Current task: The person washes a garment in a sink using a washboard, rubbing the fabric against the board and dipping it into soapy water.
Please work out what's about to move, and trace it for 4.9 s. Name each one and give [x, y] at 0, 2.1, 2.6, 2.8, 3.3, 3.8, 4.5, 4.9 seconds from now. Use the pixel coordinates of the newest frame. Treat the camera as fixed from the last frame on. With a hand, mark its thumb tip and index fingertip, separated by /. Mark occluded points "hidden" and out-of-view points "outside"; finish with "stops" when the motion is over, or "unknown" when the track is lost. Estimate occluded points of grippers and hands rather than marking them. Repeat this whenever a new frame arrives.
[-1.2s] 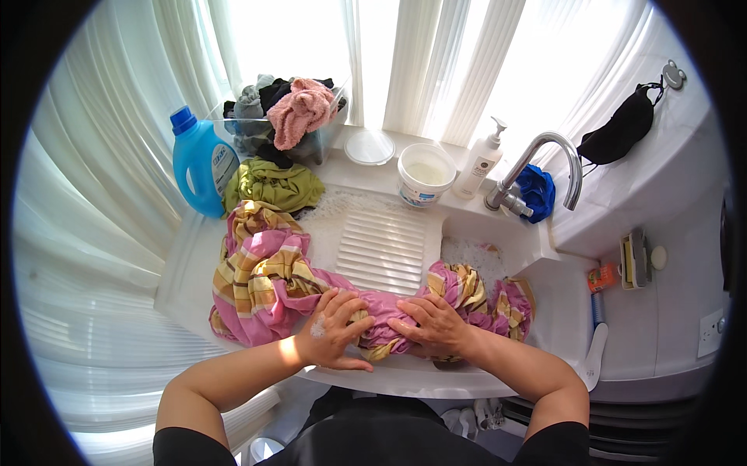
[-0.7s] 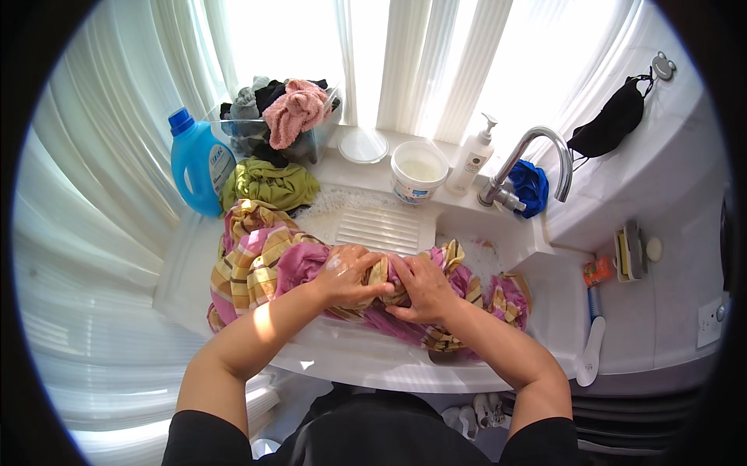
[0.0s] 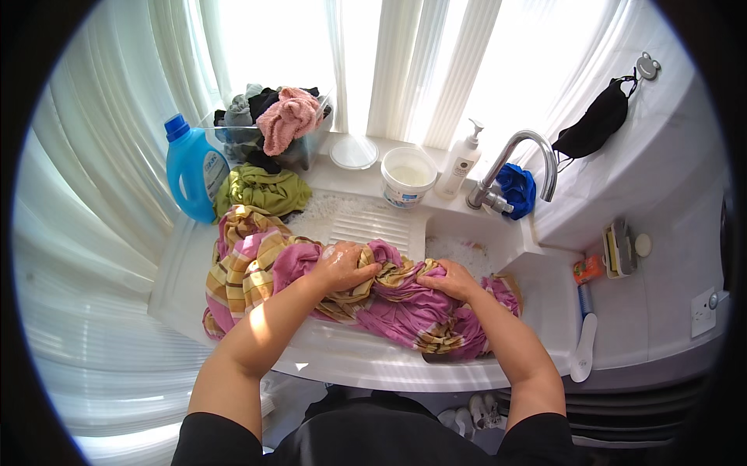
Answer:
pink and yellow plaid cloth: [376, 297] [364, 294] [366, 301] [365, 302] [362, 303] [369, 290] [368, 297] [368, 297]
left hand: [377, 262]/[362, 256] [363, 247]/[355, 233] [365, 261]/[365, 246] [363, 261]/[368, 245] [364, 281]/[362, 263] [369, 232]/[360, 225] [370, 297]/[370, 273] [372, 230]/[368, 220]
right hand: [417, 276]/[427, 266] [356, 270]/[366, 234] [366, 255]/[351, 263] [368, 248]/[354, 260] [368, 288]/[371, 264] [376, 240]/[383, 230] [371, 305]/[373, 279] [375, 251]/[382, 237]

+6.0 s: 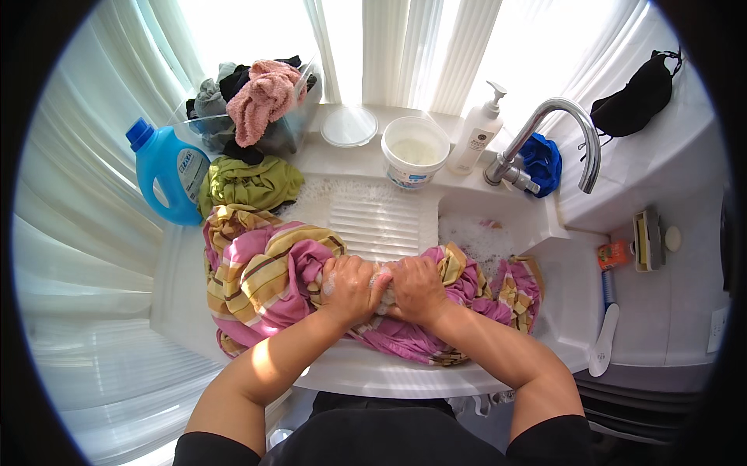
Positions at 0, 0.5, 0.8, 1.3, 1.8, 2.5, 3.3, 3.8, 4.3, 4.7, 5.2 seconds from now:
pink and yellow plaid cloth: [381, 305] [384, 304] [393, 296] [435, 283] [397, 262] [397, 254] [418, 280] [363, 281] [364, 296] [370, 282] [367, 288]
left hand: [389, 277]/[370, 274] [384, 247]/[371, 260] [370, 285]/[363, 233] [432, 224]/[404, 216] [443, 253]/[440, 244] [435, 264]/[437, 259] [396, 288]/[389, 262] [293, 277]/[274, 260] [369, 248]/[351, 222] [364, 215]/[355, 211] [325, 250]/[315, 253]
right hand: [382, 303]/[388, 270] [378, 282]/[388, 259] [414, 290]/[431, 254] [529, 271]/[531, 271] [477, 265]/[484, 259] [474, 268]/[483, 259] [485, 265]/[493, 252] [405, 273]/[411, 248] [375, 302]/[384, 262] [372, 232]/[387, 204] [398, 270]/[407, 247]

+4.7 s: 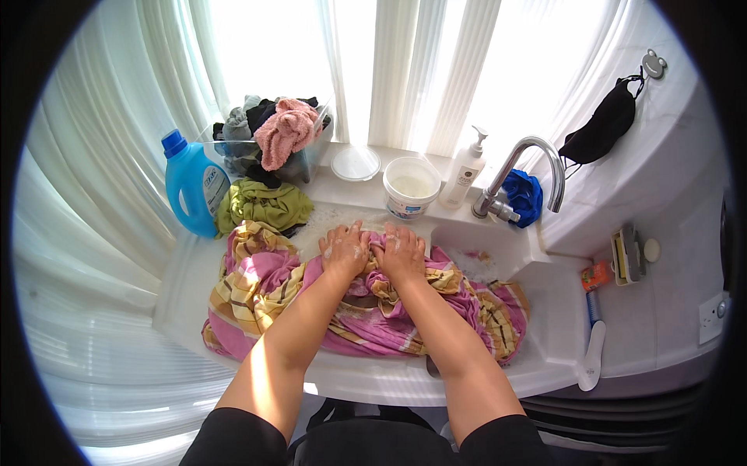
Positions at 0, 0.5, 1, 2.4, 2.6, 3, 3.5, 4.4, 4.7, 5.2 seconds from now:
pink and yellow plaid cloth: [368, 301] [366, 299] [364, 309] [372, 308] [368, 306] [364, 312] [369, 321] [368, 306] [375, 321] [378, 320]
left hand: [364, 240]/[356, 237] [331, 266]/[321, 268] [355, 297]/[342, 301] [375, 255]/[360, 254] [369, 253]/[349, 244] [362, 267]/[346, 264] [371, 313]/[356, 301] [359, 235]/[340, 234] [381, 321]/[365, 305] [388, 339]/[374, 308]
right hand: [371, 256]/[385, 232] [393, 280]/[401, 263] [375, 330]/[379, 302] [371, 271]/[382, 255] [374, 271]/[381, 254] [365, 274]/[374, 253] [371, 329]/[373, 304] [374, 250]/[390, 228] [374, 335]/[378, 298] [382, 347]/[383, 310]

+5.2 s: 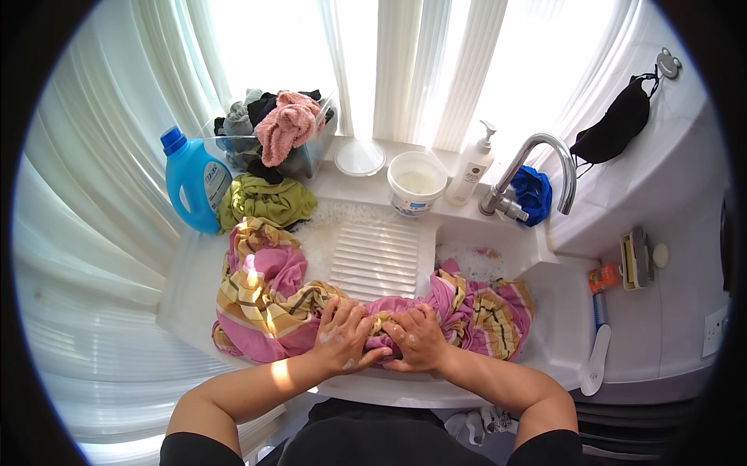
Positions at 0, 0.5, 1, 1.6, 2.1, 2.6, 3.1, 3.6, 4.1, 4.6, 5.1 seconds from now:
pink and yellow plaid cloth: [378, 320] [380, 308] [377, 313] [382, 319] [380, 317] [378, 321] [383, 322] [389, 312] [422, 311] [438, 299] [407, 277]
left hand: [388, 340]/[374, 308] [383, 293]/[367, 284] [388, 252]/[373, 251] [398, 263]/[383, 249] [385, 297]/[372, 293] [381, 285]/[369, 292] [359, 336]/[348, 284] [333, 325]/[332, 301] [404, 270]/[406, 262] [436, 307]/[447, 266] [436, 301]/[442, 269]
right hand: [382, 349]/[382, 311] [378, 315]/[385, 279] [387, 269]/[394, 251] [392, 272]/[397, 252] [381, 314]/[389, 294] [380, 311]/[390, 294] [446, 316]/[465, 297] [483, 296]/[501, 268] [481, 281]/[484, 280] [452, 291]/[455, 275] [442, 286]/[447, 275]

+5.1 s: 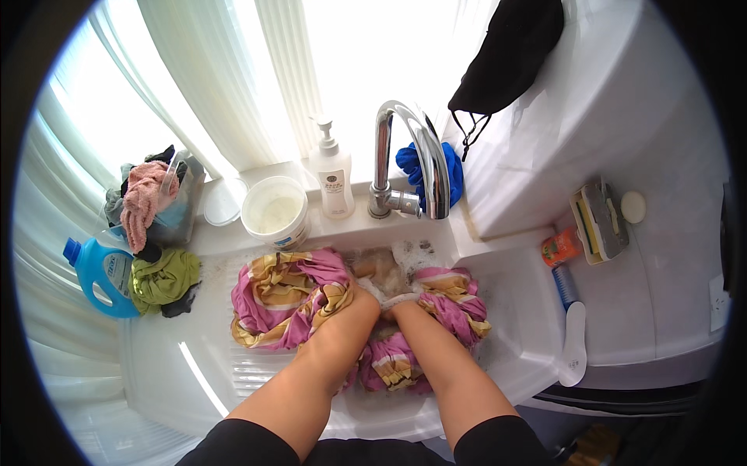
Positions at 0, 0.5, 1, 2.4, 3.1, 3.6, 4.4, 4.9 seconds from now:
pink and yellow plaid cloth: [333, 301] [353, 316] [269, 328] [280, 354] [288, 344] [284, 354] [285, 347] [289, 353]
left hand: [369, 318]/[370, 280] [327, 306]/[324, 287] [191, 330]/[189, 307] [285, 383]/[275, 383] [259, 298]/[250, 295] [269, 322]/[258, 320] [266, 313]/[262, 306] [272, 289]/[260, 285]
right hand: [372, 301]/[378, 285] [400, 291]/[415, 282] [312, 286]/[318, 270] [300, 399]/[291, 379] [276, 320]/[287, 288] [280, 337]/[283, 319] [276, 316]/[298, 296] [276, 310]/[292, 293]

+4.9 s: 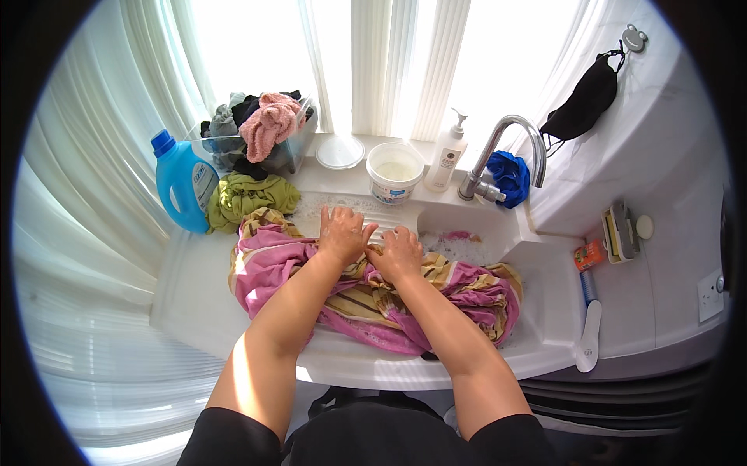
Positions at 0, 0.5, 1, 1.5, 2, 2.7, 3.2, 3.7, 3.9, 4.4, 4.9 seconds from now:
pink and yellow plaid cloth: [368, 294] [369, 297] [370, 302] [369, 311] [362, 302] [364, 303] [365, 292] [369, 283] [375, 285] [462, 295] [453, 301]
left hand: [375, 231]/[361, 227] [374, 252]/[360, 250] [369, 304]/[357, 280] [360, 329]/[356, 308] [361, 311]/[343, 289] [366, 313]/[353, 291] [365, 263]/[352, 273] [316, 273]/[294, 247] [319, 268]/[282, 238] [440, 273]/[438, 238] [441, 293]/[444, 256]
right hand: [367, 252]/[384, 242] [373, 262]/[382, 252] [364, 321]/[380, 282] [368, 334]/[374, 308] [368, 326]/[371, 293] [362, 331]/[370, 295] [366, 296]/[379, 278] [437, 297]/[452, 291] [437, 296]/[455, 278] [503, 282]/[521, 271] [450, 289]/[457, 261]

